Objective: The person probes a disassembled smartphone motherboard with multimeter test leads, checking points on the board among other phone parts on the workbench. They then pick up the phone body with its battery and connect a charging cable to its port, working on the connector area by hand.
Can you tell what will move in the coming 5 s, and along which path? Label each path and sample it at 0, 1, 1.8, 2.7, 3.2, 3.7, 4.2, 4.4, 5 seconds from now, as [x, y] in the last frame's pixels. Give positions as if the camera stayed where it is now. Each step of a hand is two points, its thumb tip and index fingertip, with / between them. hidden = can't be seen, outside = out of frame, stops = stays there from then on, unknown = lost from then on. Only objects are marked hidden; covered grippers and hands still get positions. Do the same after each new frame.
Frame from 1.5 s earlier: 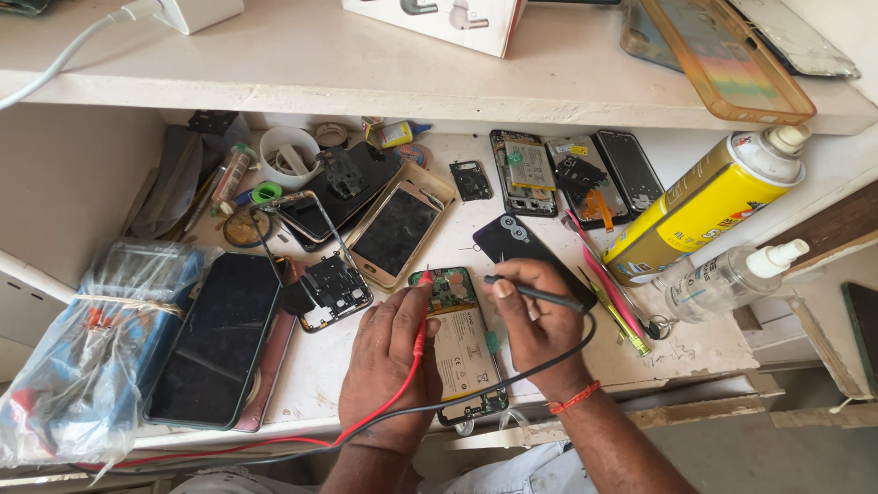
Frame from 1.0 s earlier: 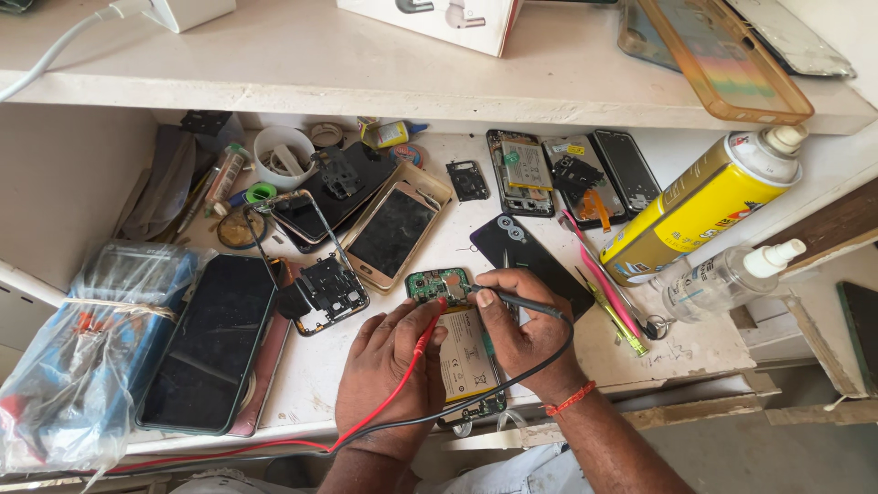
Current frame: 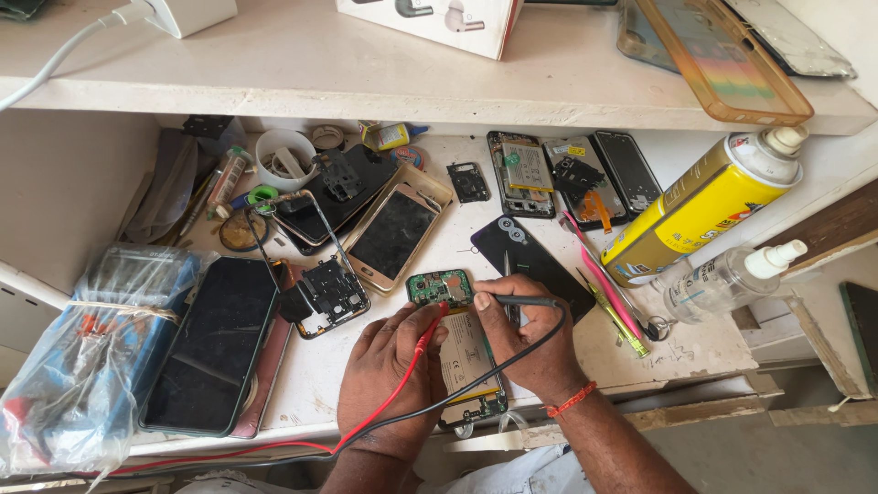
black multimeter probe: [513, 299] [511, 294] [504, 296] [501, 284] [504, 281] [500, 281] [497, 281] [503, 283] [511, 285]
right hand: [481, 296]/[479, 291] [475, 296]/[474, 282] [471, 296]/[471, 287] [469, 284]/[473, 288] [469, 283]/[475, 287] [468, 281]/[476, 287] [466, 283]/[473, 289] [471, 281]/[475, 283] [480, 285]/[483, 278]

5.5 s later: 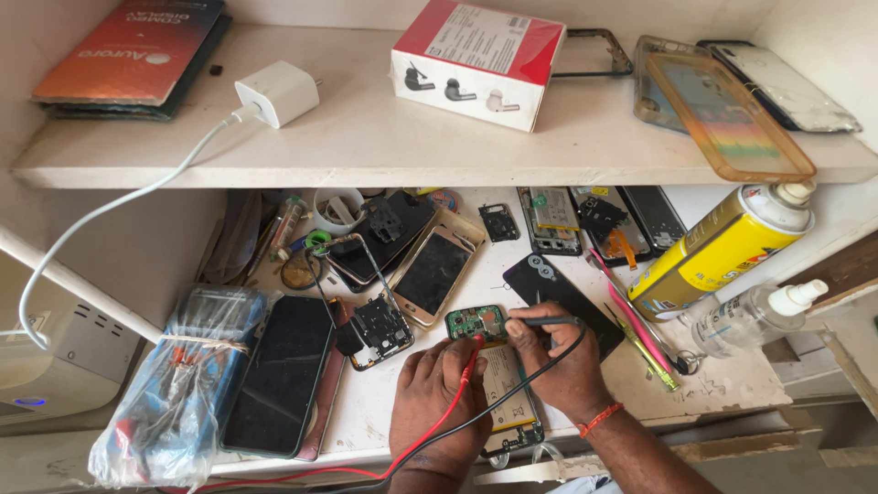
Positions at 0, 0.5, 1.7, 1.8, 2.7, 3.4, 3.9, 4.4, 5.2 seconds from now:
right hand: [509, 325]/[510, 319] [504, 323]/[506, 319] [505, 317]/[507, 318] [504, 317]/[507, 317] [505, 317]/[508, 318] [504, 315]/[507, 319] [505, 316]/[507, 318] [523, 311]/[514, 314] [513, 314]/[508, 319]

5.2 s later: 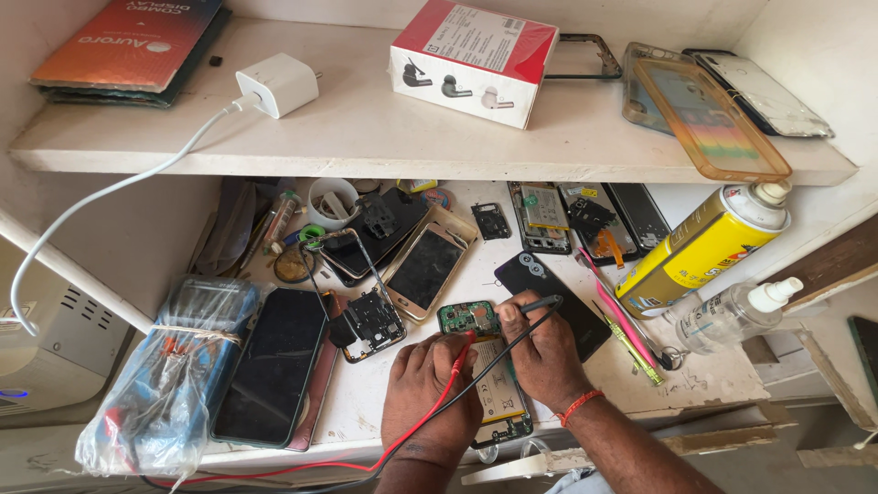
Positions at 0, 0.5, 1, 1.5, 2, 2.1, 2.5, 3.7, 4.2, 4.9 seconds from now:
red multimeter probe: [462, 353] [463, 352] [460, 353] [458, 353] [460, 355] [459, 359] [419, 359] [389, 358] [382, 370] [382, 370]
black multimeter probe: [534, 306] [534, 304] [532, 305] [528, 315] [498, 317] [482, 328] [424, 340] [380, 355] stops
left hand: [471, 356]/[459, 338] [471, 357]/[461, 338] [470, 358]/[458, 340] [465, 354]/[458, 340] [481, 372]/[451, 324] [497, 379]/[445, 323] [441, 348]/[417, 318] [451, 400]/[448, 357] [449, 404]/[448, 355] [450, 408]/[445, 359]
right hand: [505, 309]/[500, 315] [505, 309]/[499, 315] [502, 309]/[500, 319] [503, 311]/[504, 314] [509, 318]/[498, 285] [505, 335]/[486, 291] [494, 381]/[499, 332] [503, 353]/[487, 331] [494, 354]/[485, 339] [496, 341]/[492, 344]

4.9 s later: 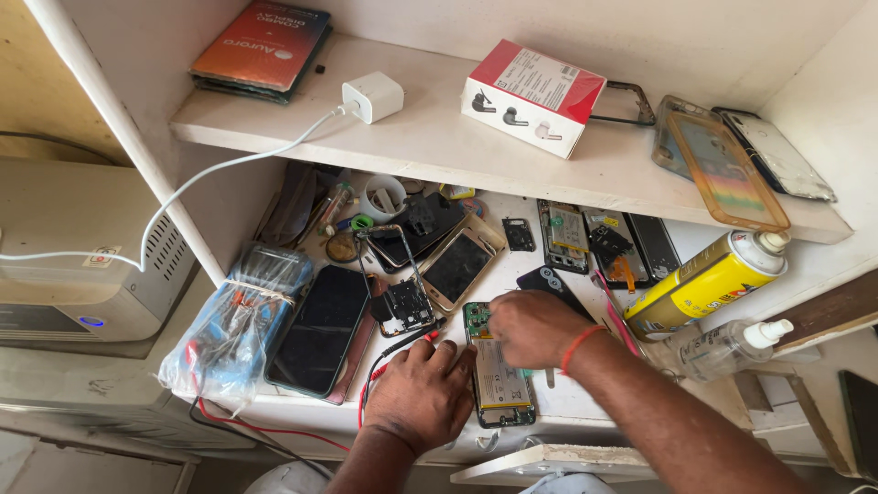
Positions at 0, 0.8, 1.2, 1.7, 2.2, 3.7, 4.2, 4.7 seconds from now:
opened phone with green motherboard and battery: [498, 365] [498, 365] [498, 365] [495, 349] [504, 323] outside outside outside
left hand: [467, 395]/[468, 351] [463, 386]/[459, 361] [371, 436]/[366, 394] outside outside outside outside outside
right hand: [514, 343]/[510, 345] [494, 438]/[501, 379] [497, 425]/[494, 377] [493, 400]/[491, 360] [508, 351]/[499, 305] outside outside outside

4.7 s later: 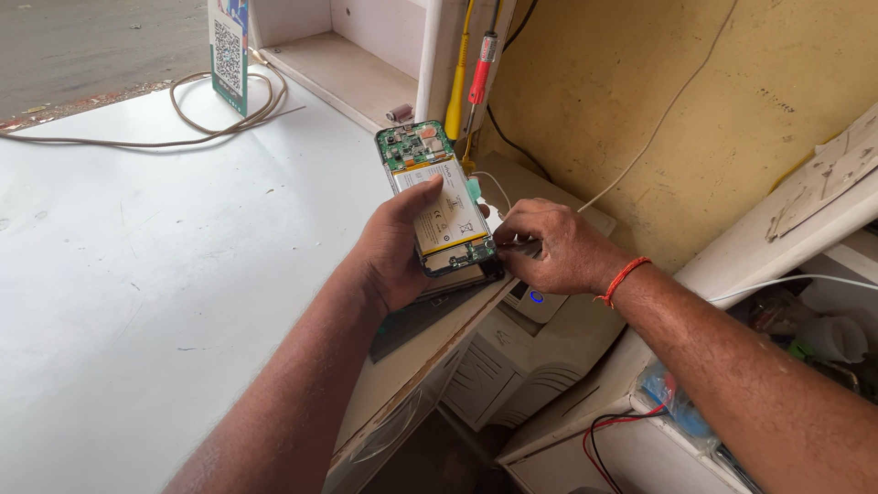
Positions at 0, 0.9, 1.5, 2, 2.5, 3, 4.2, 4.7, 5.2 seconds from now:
opened phone with green motherboard and battery: [435, 199] [432, 200] [392, 177] [410, 186] [409, 184] [409, 181] [408, 177] [410, 185] [413, 186]
beige charging cable: [524, 243] [531, 229] [521, 230] [504, 242] [504, 237] [506, 239] [510, 233] [501, 223] [480, 226]
left hand: [435, 179]/[470, 186] [430, 175]/[464, 185] [376, 158]/[428, 162] [437, 182]/[449, 186] [445, 186]/[454, 190] [463, 201]/[459, 174] [467, 197]/[461, 171] [428, 185]/[443, 186] [429, 186]/[446, 183]
right hand: [506, 256]/[500, 247] [514, 237]/[510, 226] [503, 237]/[508, 214] [488, 248]/[493, 238] [491, 243]/[495, 236] [493, 244]/[497, 240] [497, 240]/[498, 235] [491, 230]/[489, 216] [481, 225]/[465, 226]

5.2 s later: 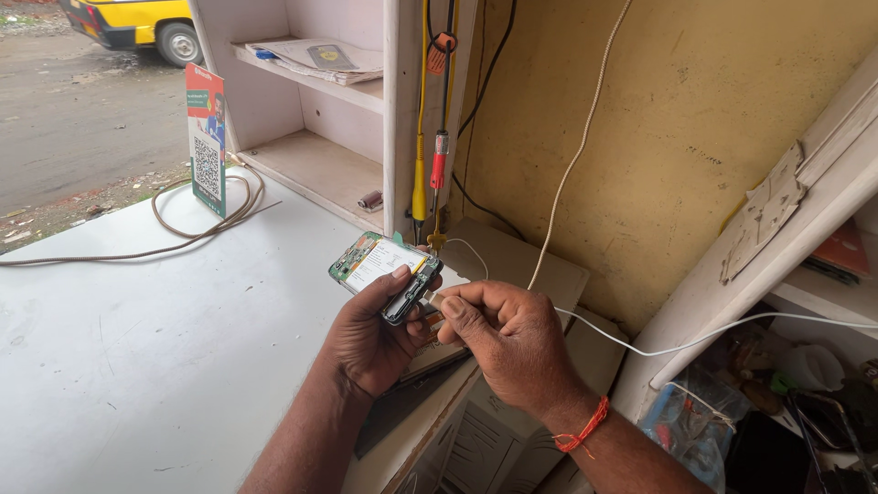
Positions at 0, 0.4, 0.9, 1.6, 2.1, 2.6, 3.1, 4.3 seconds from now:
opened phone with green motherboard and battery: [386, 272] [385, 271] [380, 265] [378, 266] [375, 264] [404, 277] stops
beige charging cable: [453, 305] [457, 305] [472, 302] [468, 308] [468, 303] [476, 305] [465, 297] [460, 310]
left hand: [401, 271]/[418, 264] [415, 276]/[425, 263] [431, 281]/[427, 258] [433, 292]/[420, 250] [434, 285]/[418, 244] [421, 288]/[433, 273] [408, 283]/[426, 259] [419, 286]/[433, 267]
right hand: [453, 304]/[439, 305] [452, 301]/[445, 313] [467, 298]/[460, 307] [465, 301]/[457, 310] [461, 295]/[457, 298] [477, 308]/[465, 295] [462, 307]/[448, 278] [453, 319]/[444, 303]

